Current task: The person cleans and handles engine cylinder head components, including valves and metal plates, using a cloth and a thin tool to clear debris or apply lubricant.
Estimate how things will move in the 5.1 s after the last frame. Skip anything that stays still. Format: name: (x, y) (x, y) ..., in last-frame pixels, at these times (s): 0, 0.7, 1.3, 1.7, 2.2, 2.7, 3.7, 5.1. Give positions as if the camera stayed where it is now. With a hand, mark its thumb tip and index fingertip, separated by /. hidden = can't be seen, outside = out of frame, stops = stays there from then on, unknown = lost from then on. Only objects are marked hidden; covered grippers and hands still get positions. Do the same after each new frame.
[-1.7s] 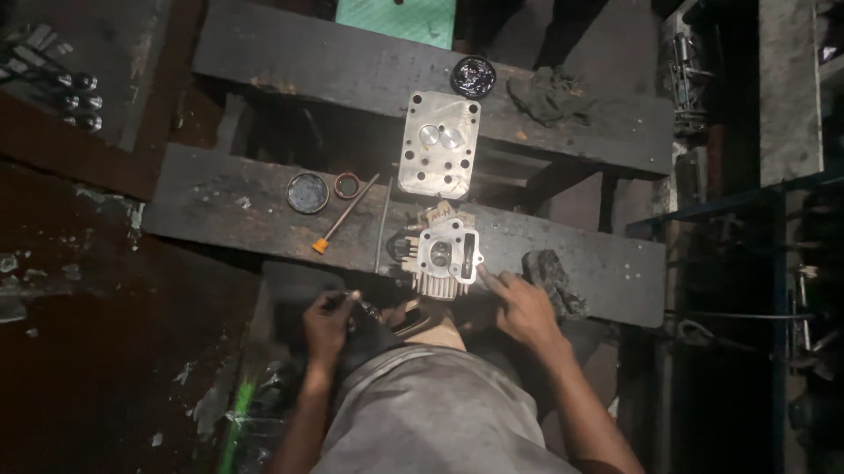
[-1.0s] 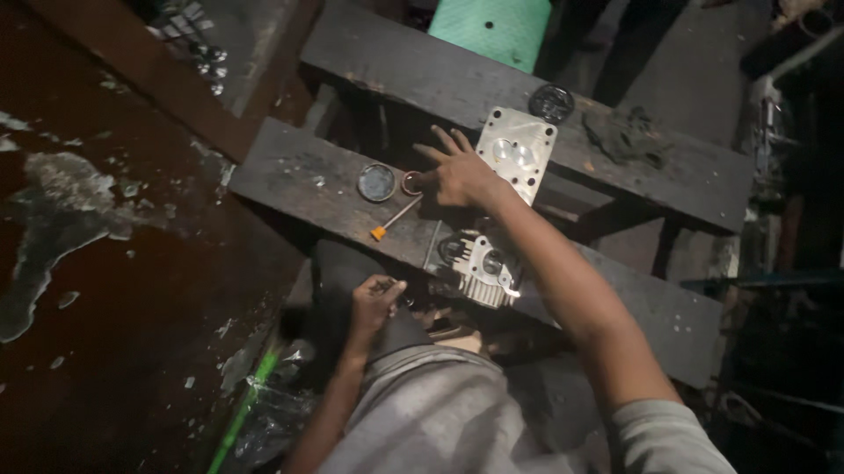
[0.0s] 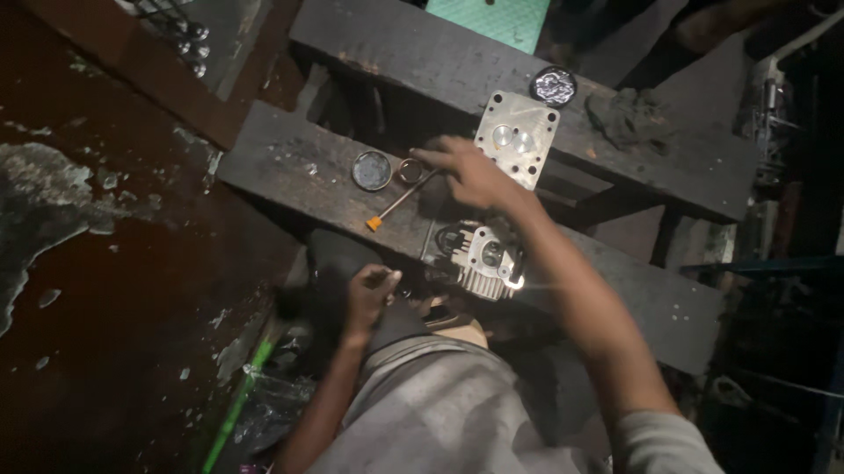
small metal engine valve: (388, 292) (535, 290) (542, 294) (536, 295) (536, 291) (493, 269) (501, 282) (409, 160)
small greasy grey rag: (626, 314) (626, 314) (626, 314) (626, 314) (626, 314) (590, 300) (580, 306) (580, 306)
left hand: (397, 274)/(392, 277) (516, 274)/(516, 255) (523, 277)/(532, 262) (521, 275)/(525, 259) (519, 272)/(526, 263) (482, 253)/(478, 246) (497, 313)/(500, 298) (364, 277)/(365, 273)
right hand: (453, 189)/(415, 154) (565, 367)/(556, 284) (566, 364)/(556, 287) (562, 362)/(545, 284) (556, 355)/(539, 285) (580, 301)/(598, 283) (511, 297)/(508, 264) (415, 161)/(412, 145)

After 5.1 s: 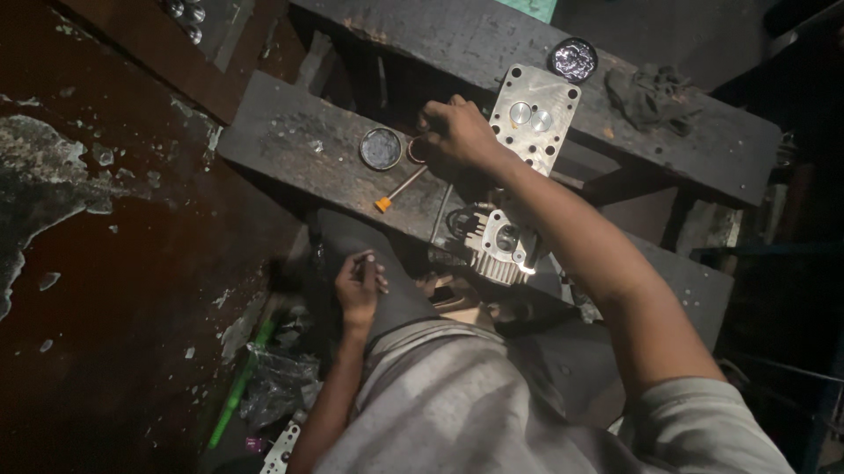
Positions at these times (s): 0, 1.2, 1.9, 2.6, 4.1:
small metal engine valve: (422, 137) (428, 139) (523, 239) (515, 239) hidden
left hand: (372, 259)/(374, 255) (373, 259)/(376, 254) (477, 262)/(480, 263) (476, 257)/(483, 255) (480, 261)/(489, 254)
right hand: (429, 138)/(425, 122) (434, 137)/(433, 120) (531, 244)/(542, 226) (518, 248)/(523, 226) (499, 274)/(512, 244)

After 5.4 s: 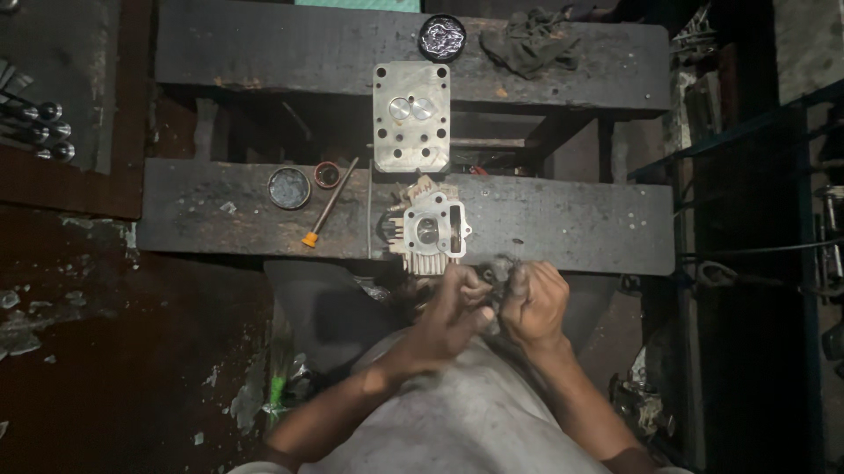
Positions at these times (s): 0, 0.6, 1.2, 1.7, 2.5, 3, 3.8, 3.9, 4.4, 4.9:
small metal engine valve: (427, 225) (427, 225) (429, 235) (429, 242) (407, 284) (409, 292) (440, 285) (431, 281) (425, 286) (419, 290)
small greasy grey rag: (502, 287) (518, 280) (506, 272) (475, 261) (445, 295) (453, 295) (465, 285) (459, 282) (445, 297) (452, 305)
left hand: (489, 313)/(479, 289) (507, 326)/(491, 295) (448, 259)/(451, 246) (455, 268)/(447, 253) (420, 296)/(391, 261) (431, 298)/(417, 281) (433, 300)/(438, 279) (425, 290)/(428, 276) (419, 288)/(417, 276) (411, 280)/(409, 267)
right hand: (518, 266)/(514, 280) (557, 251)/(516, 266) (508, 265)/(508, 247) (477, 277)/(475, 250) (446, 317)/(451, 301) (447, 310)/(434, 285) (462, 291)/(452, 276) (459, 295)/(452, 268) (435, 307)/(429, 285) (446, 312)/(430, 309)

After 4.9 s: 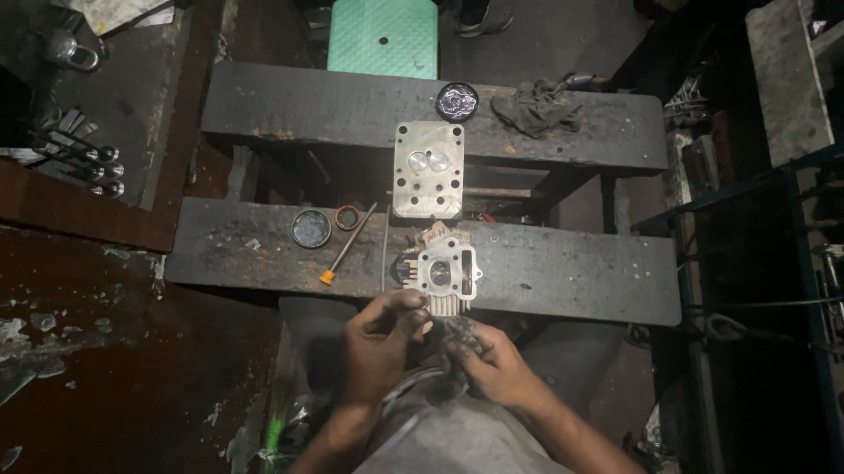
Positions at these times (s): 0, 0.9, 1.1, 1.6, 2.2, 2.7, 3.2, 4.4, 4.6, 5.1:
small metal engine valve: (430, 323) (433, 315) (438, 327) (440, 325) (441, 328) (390, 336) (369, 329) (373, 324) (367, 314) (427, 281)
small greasy grey rag: (460, 340) (474, 313) (456, 324) (456, 327) (458, 333) (520, 265) hidden (530, 265) stops
left hand: (422, 313)/(420, 301) (431, 318)/(438, 317) (445, 331)/(452, 327) (446, 344)/(443, 335) (453, 350)/(443, 339) (390, 338)/(386, 331) (366, 326)/(370, 324) (369, 324)/(371, 321) (365, 314)/(364, 308) (412, 280)/(407, 244)
right hand: (453, 347)/(438, 344) (476, 324)/(465, 302) (471, 339)/(460, 314) (467, 347)/(462, 321) (476, 347)/(470, 325) (529, 250)/(524, 226) (342, 230)/(317, 221) (345, 236)/(315, 220) (401, 247)/(353, 222) (483, 348)/(454, 268)

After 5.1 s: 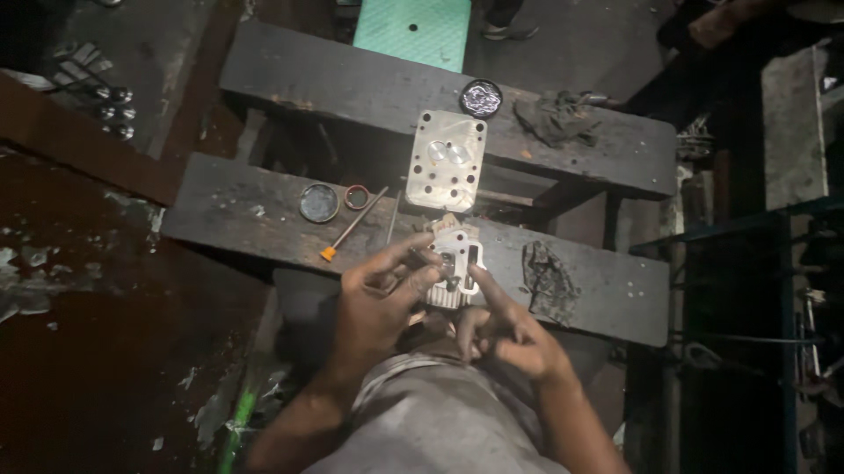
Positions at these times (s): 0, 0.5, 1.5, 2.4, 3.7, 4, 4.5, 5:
small metal engine valve: (447, 278) (476, 306) (477, 310) (468, 309) (487, 313) (490, 314) (486, 305) (490, 304)
left hand: (433, 275)/(431, 238) (441, 304)/(461, 288) (450, 304)/(460, 291) (455, 304)/(463, 290) (474, 313)/(472, 293) (477, 313)/(473, 294) (484, 308)/(475, 293) (485, 305)/(479, 296)
right hand: (493, 352)/(472, 269) (472, 352)/(489, 303) (469, 332)/(493, 293) (472, 324)/(474, 300) (489, 323)/(488, 303) (492, 321)/(503, 306) (491, 323)/(499, 303) (484, 320)/(499, 298)

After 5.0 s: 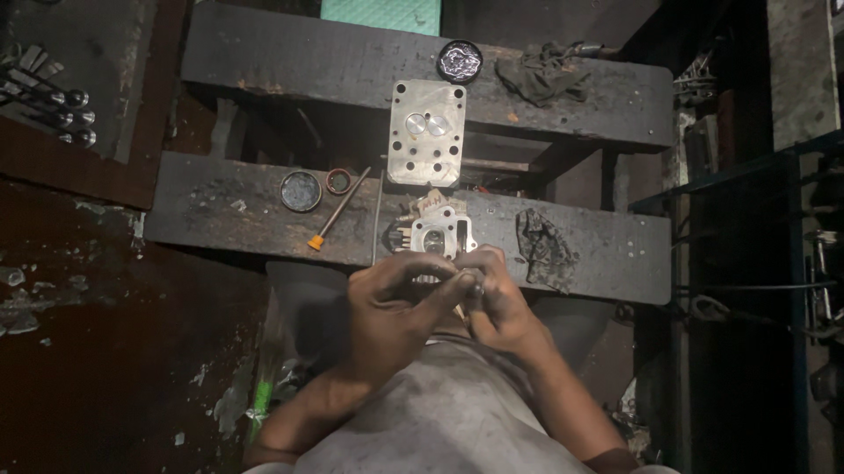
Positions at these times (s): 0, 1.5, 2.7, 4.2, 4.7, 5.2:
small metal engine valve: (472, 278) (360, 297) (348, 298) (407, 268) (422, 273) (422, 271)
left hand: (465, 279)/(458, 271) (340, 291)/(334, 289) (342, 295)/(337, 295) (381, 260)/(374, 236) (399, 262)/(398, 247) (401, 260)/(398, 241)
right hand: (472, 295)/(479, 271) (508, 278)/(478, 241) (364, 190)/(337, 181) (449, 314)/(424, 248) (462, 321)/(436, 257) (465, 321)/(435, 257)

